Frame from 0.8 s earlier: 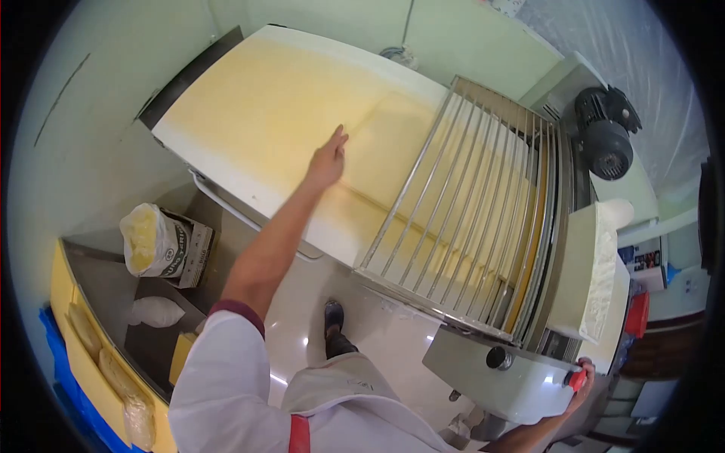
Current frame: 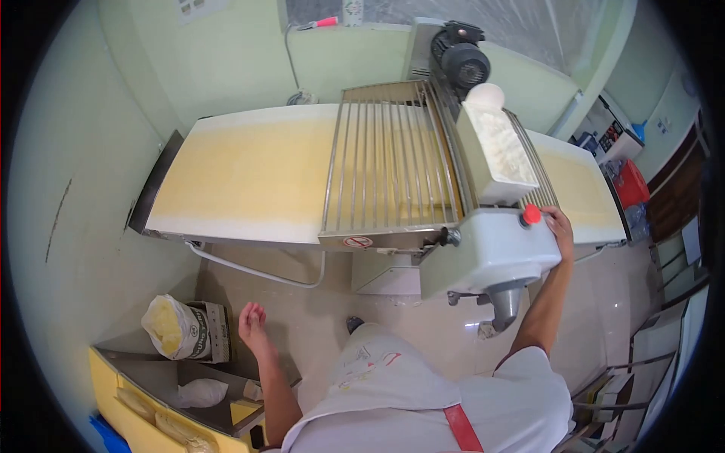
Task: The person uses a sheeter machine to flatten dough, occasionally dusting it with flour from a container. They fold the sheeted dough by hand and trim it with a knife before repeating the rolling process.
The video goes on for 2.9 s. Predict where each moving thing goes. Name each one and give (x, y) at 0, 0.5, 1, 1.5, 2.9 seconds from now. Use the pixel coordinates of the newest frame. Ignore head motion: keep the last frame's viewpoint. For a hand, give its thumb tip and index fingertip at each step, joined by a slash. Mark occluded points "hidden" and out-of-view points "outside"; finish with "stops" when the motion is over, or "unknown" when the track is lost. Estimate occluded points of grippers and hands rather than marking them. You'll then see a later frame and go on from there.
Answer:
black-knobbed control lever: (449, 237) (449, 237) (428, 243) (424, 248) (435, 239)
left hand: (254, 311)/(252, 303) (397, 353)/(392, 343) (500, 315)/(489, 319) (497, 313)/(489, 320) (480, 294)/(430, 301)
right hand: (548, 221)/(542, 211) (516, 263)/(512, 254) (474, 271)/(464, 259) (461, 264)/(451, 246) (456, 265)/(456, 246)

